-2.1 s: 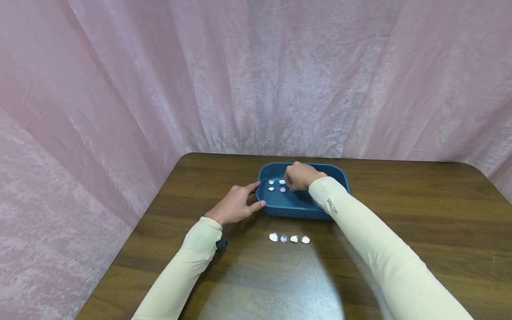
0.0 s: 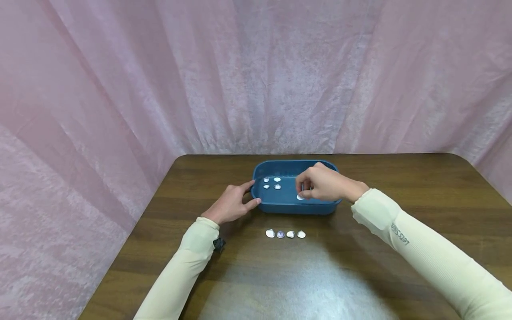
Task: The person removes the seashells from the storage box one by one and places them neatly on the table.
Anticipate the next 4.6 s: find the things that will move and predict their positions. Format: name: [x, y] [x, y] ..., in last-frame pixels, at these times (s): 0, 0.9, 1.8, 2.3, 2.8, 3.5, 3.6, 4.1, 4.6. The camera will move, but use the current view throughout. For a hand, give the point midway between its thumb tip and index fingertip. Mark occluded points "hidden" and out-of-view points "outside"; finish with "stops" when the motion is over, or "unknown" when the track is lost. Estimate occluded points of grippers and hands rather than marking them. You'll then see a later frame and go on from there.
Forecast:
small pale purple seashell: [300, 197] [312, 221] [313, 235] stops
right hand: [297, 197] [311, 220] [312, 234] [311, 232] [310, 232] [308, 227] [309, 227] [305, 218] [295, 203]

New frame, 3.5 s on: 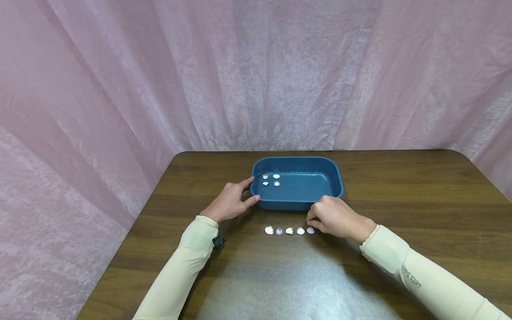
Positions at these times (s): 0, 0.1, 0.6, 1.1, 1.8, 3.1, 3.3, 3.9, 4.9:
right hand: [307, 224] [308, 224] [304, 216] [294, 201] [280, 181] [272, 178] [271, 179] [272, 177] [269, 180]

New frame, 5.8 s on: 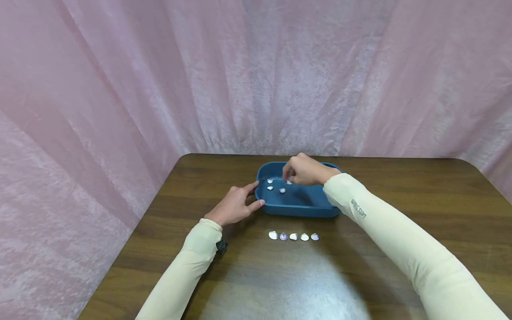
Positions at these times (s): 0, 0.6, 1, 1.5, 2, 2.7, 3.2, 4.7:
small white seashell: [289, 182] [291, 201] [282, 224] [275, 244] stops
right hand: [284, 180] [284, 198] [278, 221] [270, 238] [271, 242] [270, 233] [271, 216] [273, 177]

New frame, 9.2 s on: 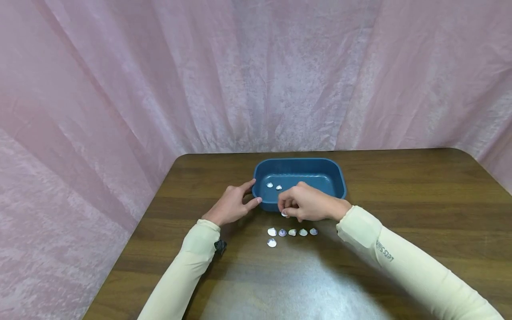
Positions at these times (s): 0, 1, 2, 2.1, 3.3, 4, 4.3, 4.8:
small white and lilac seashell: [285, 214] [280, 236] [284, 243] stops
right hand: [281, 213] [277, 234] [280, 241] [280, 240] [278, 240] [278, 222] [276, 208] [273, 186]

